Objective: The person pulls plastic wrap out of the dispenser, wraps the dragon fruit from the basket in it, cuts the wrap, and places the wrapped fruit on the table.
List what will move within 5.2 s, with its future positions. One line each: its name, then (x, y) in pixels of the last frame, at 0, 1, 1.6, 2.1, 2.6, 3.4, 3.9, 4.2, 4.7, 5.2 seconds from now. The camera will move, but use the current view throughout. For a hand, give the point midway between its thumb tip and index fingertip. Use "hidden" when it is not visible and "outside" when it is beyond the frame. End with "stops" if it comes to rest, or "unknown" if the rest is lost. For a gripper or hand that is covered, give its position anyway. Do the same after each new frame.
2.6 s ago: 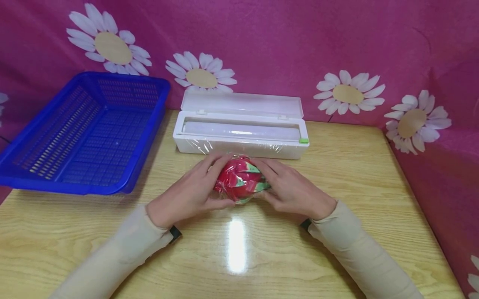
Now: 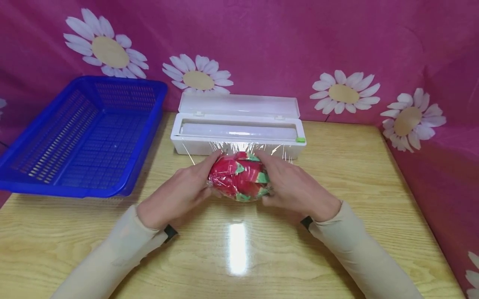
red and green dragon fruit: (239, 176) (241, 167) (242, 162) (246, 142) (245, 129) (246, 126) (249, 128) (252, 132) (255, 138) (257, 146)
clear plastic wrap sheet: (239, 169) (240, 165) (242, 160) (246, 142) (245, 130) (246, 128) (249, 130) (252, 134) (255, 140) (257, 148)
left hand: (227, 171) (223, 165) (221, 161) (224, 143) (222, 131) (218, 129) (217, 131) (215, 133) (214, 138) (210, 145)
right hand: (260, 175) (266, 168) (271, 163) (277, 144) (278, 133) (282, 134) (284, 133) (289, 136) (299, 143) (307, 155)

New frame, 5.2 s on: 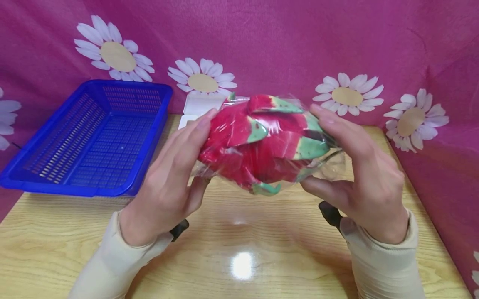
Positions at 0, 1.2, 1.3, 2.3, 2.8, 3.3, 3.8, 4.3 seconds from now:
red and green dragon fruit: (261, 144) (263, 166) (264, 166) (251, 193) (251, 200) (245, 209) (242, 213) (240, 208)
clear plastic wrap sheet: (261, 145) (263, 167) (264, 166) (250, 185) (248, 188) (245, 191) (243, 192) (241, 187)
left hand: (216, 142) (217, 168) (219, 168) (216, 193) (222, 198) (223, 208) (221, 212) (223, 203)
right hand: (310, 152) (320, 172) (318, 172) (289, 184) (280, 193) (272, 200) (266, 202) (264, 200)

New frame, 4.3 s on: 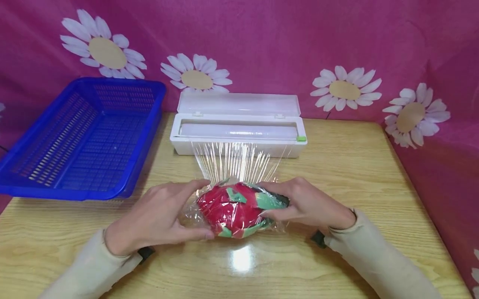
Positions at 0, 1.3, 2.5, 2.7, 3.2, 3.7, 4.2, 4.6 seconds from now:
red and green dragon fruit: (236, 209) (239, 197) (238, 190) stops
clear plastic wrap sheet: (237, 188) (239, 181) (238, 176) stops
left hand: (219, 205) (224, 193) (219, 178) stops
right hand: (260, 201) (257, 190) (259, 189) (265, 188) (277, 186) (289, 178) (290, 178) (285, 167)

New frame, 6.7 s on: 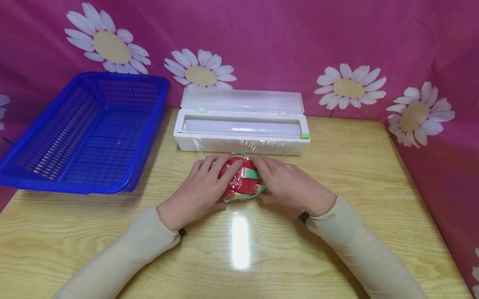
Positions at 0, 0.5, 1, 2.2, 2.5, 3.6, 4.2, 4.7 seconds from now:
red and green dragon fruit: (241, 177) (241, 175) (242, 173) (240, 161) (241, 156) (242, 137) (248, 135) (250, 133)
clear plastic wrap sheet: (241, 167) (241, 166) (242, 166) (240, 158) (241, 155) (240, 138) (246, 137) (246, 134)
left hand: (238, 184) (239, 179) (239, 175) (234, 164) (232, 159) (231, 141) (231, 138) (223, 135)
right hand: (256, 177) (256, 173) (258, 172) (260, 163) (259, 158) (262, 143) (266, 141) (270, 140)

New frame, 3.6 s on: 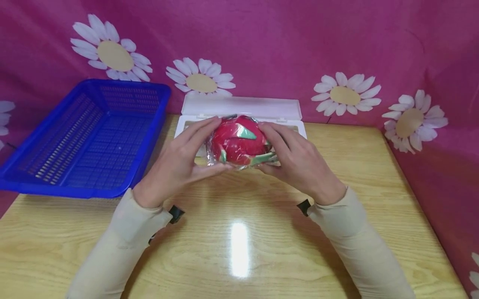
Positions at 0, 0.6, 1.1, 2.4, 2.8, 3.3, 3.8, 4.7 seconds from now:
red and green dragon fruit: (241, 142) (247, 140) (248, 138) (248, 142) (248, 145) (247, 150) (247, 153) (243, 149)
clear plastic wrap sheet: (239, 143) (245, 142) (245, 139) (245, 143) (245, 146) (245, 151) (246, 154) (241, 149)
left hand: (230, 146) (230, 143) (222, 139) (225, 153) (226, 148) (236, 158) (236, 164) (233, 155)
right hand: (260, 148) (264, 146) (268, 145) (268, 148) (268, 149) (267, 151) (264, 157) (249, 165)

